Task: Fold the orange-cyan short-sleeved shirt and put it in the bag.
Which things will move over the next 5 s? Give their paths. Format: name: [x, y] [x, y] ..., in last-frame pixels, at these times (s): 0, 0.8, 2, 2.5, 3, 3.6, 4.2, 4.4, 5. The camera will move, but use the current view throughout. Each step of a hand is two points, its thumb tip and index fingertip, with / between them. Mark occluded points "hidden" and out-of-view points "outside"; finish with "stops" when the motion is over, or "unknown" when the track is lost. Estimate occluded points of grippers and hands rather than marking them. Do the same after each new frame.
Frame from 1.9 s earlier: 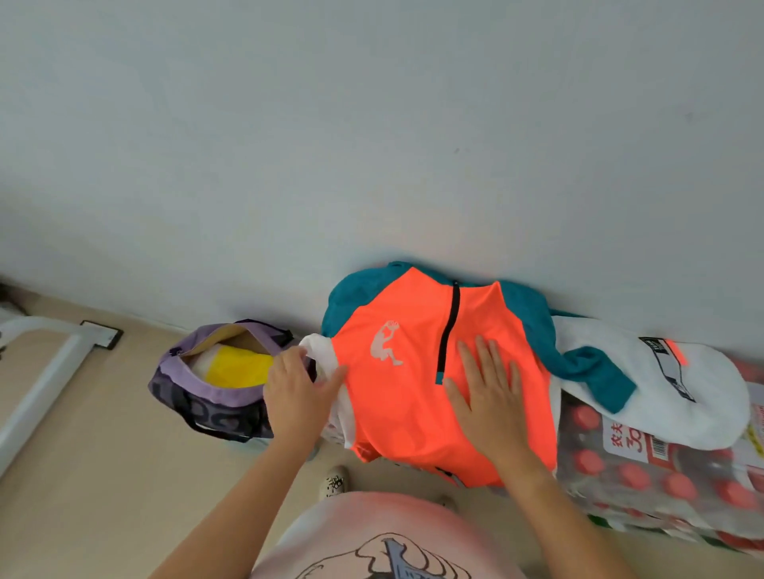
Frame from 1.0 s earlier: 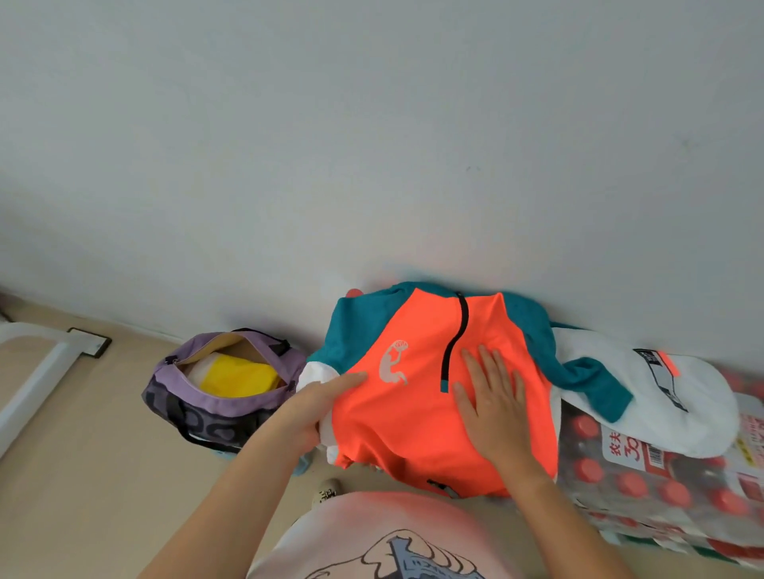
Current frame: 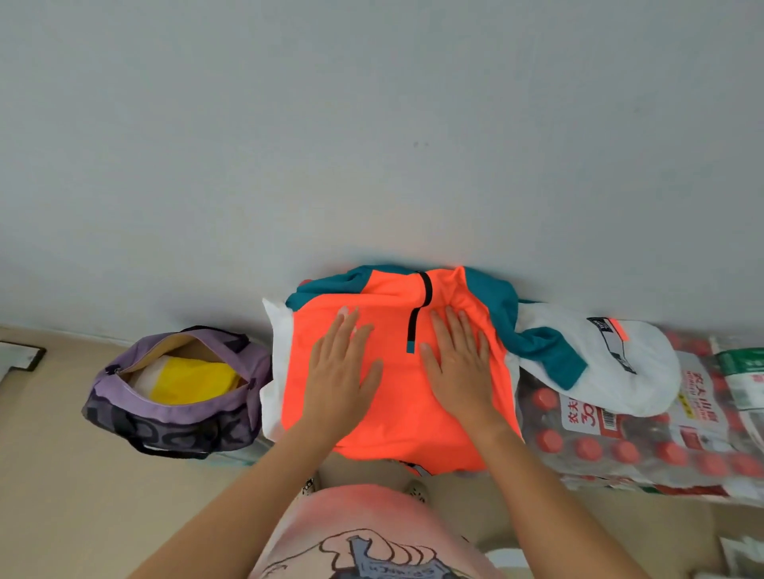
orange-cyan short-sleeved shirt: [403, 364] [407, 366] [410, 369] [409, 374] [409, 374] [406, 380] [407, 381] [407, 381] [397, 384]
left hand: [377, 360]/[370, 329] [389, 366]/[377, 328] [390, 366]/[378, 328] [375, 370]/[368, 331] [352, 379]/[358, 359] [339, 388]/[340, 375] [345, 383]/[345, 378] [336, 376]/[337, 373] [320, 368]/[316, 367]
right hand: [425, 345]/[435, 313] [498, 372]/[503, 379] [545, 370]/[551, 356] [467, 385]/[484, 350] [449, 409]/[461, 382] [460, 406]/[463, 402] [467, 403]/[470, 395] [471, 404]/[474, 406] [492, 380]/[503, 390]

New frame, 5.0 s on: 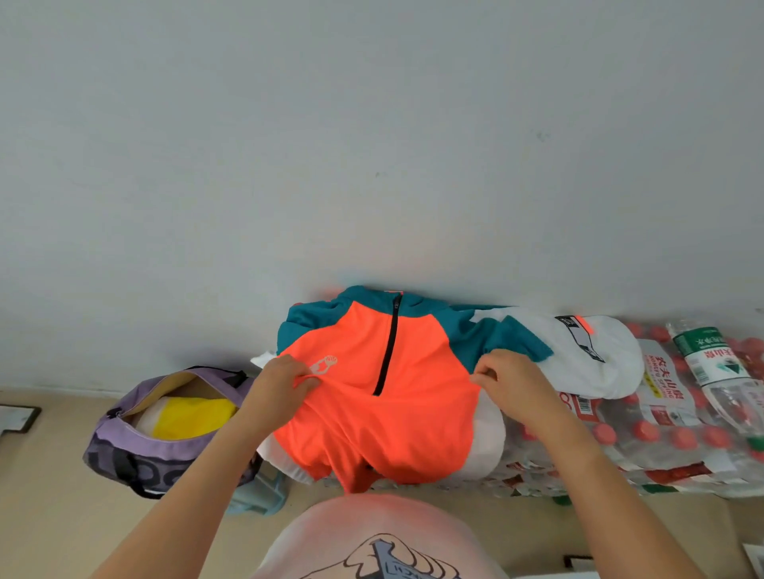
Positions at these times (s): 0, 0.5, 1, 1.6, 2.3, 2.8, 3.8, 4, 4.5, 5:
orange-cyan short-sleeved shirt: [384, 387] [381, 388] [383, 388] [380, 389] [379, 388] [399, 349] [429, 217] [410, 331] [393, 381] [391, 381]
left hand: [313, 378]/[310, 379] [319, 373]/[318, 370] [319, 381]/[316, 373] [310, 382]/[309, 375] [323, 337]/[316, 342] [332, 216]/[323, 225] [286, 108]/[276, 110] [314, 313]/[300, 320] [359, 372]/[341, 336] [344, 360]/[317, 360]
right hand: [469, 374]/[480, 381] [395, 434]/[416, 398] [402, 434]/[433, 414] [411, 446]/[427, 427] [466, 373]/[474, 385] [528, 256]/[539, 265] [584, 150]/[587, 149] [515, 317]/[521, 320] [424, 388]/[441, 352] [430, 365]/[449, 371]

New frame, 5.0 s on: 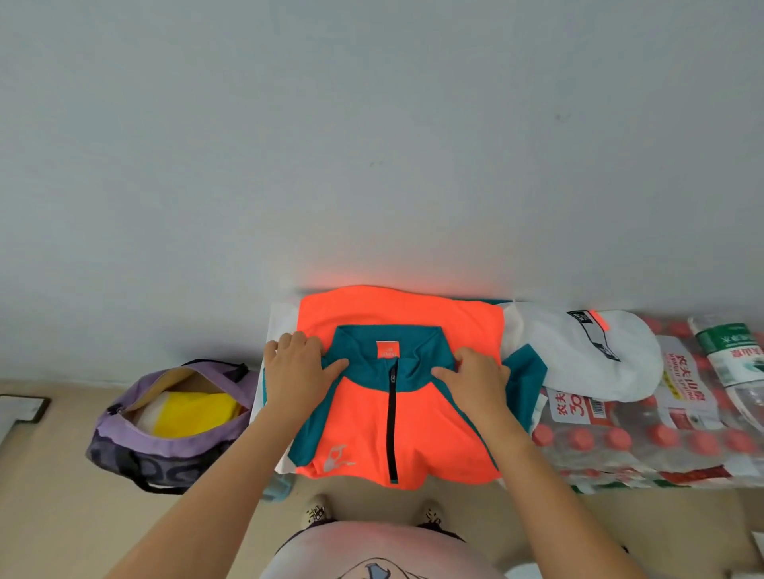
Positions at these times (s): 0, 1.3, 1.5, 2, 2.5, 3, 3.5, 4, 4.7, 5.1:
orange-cyan short-sleeved shirt: [392, 386] [394, 376] [396, 373] [396, 373] [389, 372] [386, 370] [388, 372] [390, 370] [389, 372] [383, 375]
left hand: [342, 362]/[314, 362] [369, 377]/[354, 357] [365, 386]/[353, 351] [287, 384]/[270, 364] [274, 441]/[277, 449] [264, 419]/[264, 420] [262, 419]/[249, 430] [264, 389]/[265, 383] [258, 431]/[258, 431] [245, 417]/[246, 419]
right hand: [434, 366]/[453, 373] [415, 392]/[426, 374] [414, 390]/[439, 358] [412, 361]/[432, 340] [332, 366]/[339, 337] stops

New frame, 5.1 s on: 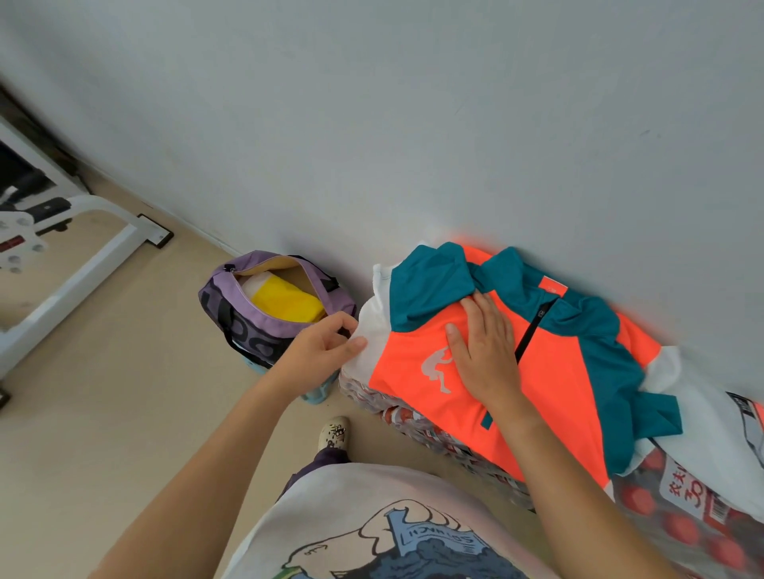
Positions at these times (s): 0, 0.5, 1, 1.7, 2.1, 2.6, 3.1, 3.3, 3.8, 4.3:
orange-cyan short-sleeved shirt: [513, 363] [510, 366] [512, 365] [504, 361] [506, 357] [514, 360] [517, 371] [522, 374] [517, 375] [526, 377]
left hand: [367, 335]/[365, 337] [374, 348]/[357, 360] [383, 323]/[348, 329] [565, 411]/[568, 371] [567, 409]/[571, 368] [570, 410]/[570, 369] [579, 426]/[580, 380] [577, 429]/[578, 384] stops
right hand: [453, 323]/[465, 299] [529, 368]/[549, 357] [541, 368]/[567, 346] [657, 494]/[645, 520] [606, 492]/[586, 497] [647, 469]/[621, 464] [651, 514]/[640, 530] [634, 522]/[631, 545] [633, 546]/outside outside

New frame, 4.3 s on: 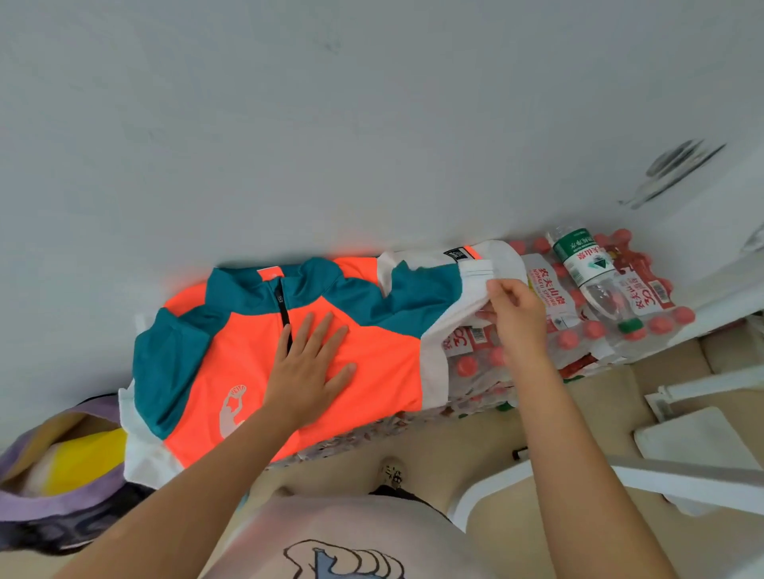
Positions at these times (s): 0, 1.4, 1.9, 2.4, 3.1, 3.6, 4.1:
left hand: [352, 365]/[342, 329] [368, 360]/[356, 355] [346, 352]/[325, 363] [308, 329]/[285, 303] [325, 362]/[330, 329] [366, 368]/[354, 329] [362, 370]/[352, 332]
right hand: [490, 283]/[485, 287] [394, 333]/[386, 328] [381, 313]/[385, 316] [386, 296]/[390, 297] [391, 368]/[402, 369] [410, 415]/[419, 398] [428, 409]/[421, 410]

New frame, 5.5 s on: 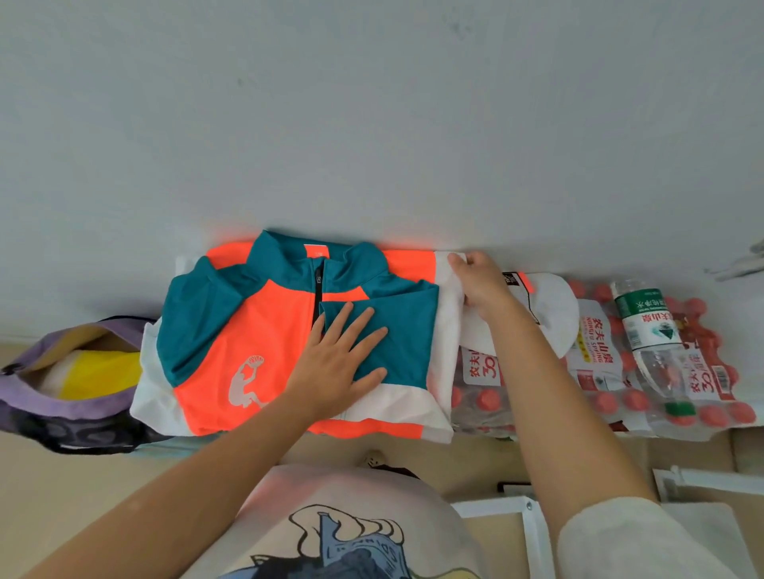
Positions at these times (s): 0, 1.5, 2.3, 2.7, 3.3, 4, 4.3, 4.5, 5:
orange-cyan short-sleeved shirt: [308, 340] [329, 337] [334, 340] [333, 340] [333, 341] [344, 344] [338, 346] [331, 344] [303, 350]
left hand: [383, 367]/[381, 326] [390, 352]/[378, 312] [389, 349]/[377, 309] [389, 349]/[378, 309] [391, 358]/[380, 318] [196, 356]/[155, 347] [152, 326]/[159, 329] [147, 317]/[152, 323] [209, 337]/[222, 332]
right hand: [449, 254]/[450, 267] [480, 318]/[494, 347] [478, 380]/[475, 389] [493, 393]/[503, 412] [484, 449]/[491, 465] [343, 340]/[367, 307] [256, 355]/[273, 313] [259, 354]/[274, 314] [293, 328]/[289, 344]

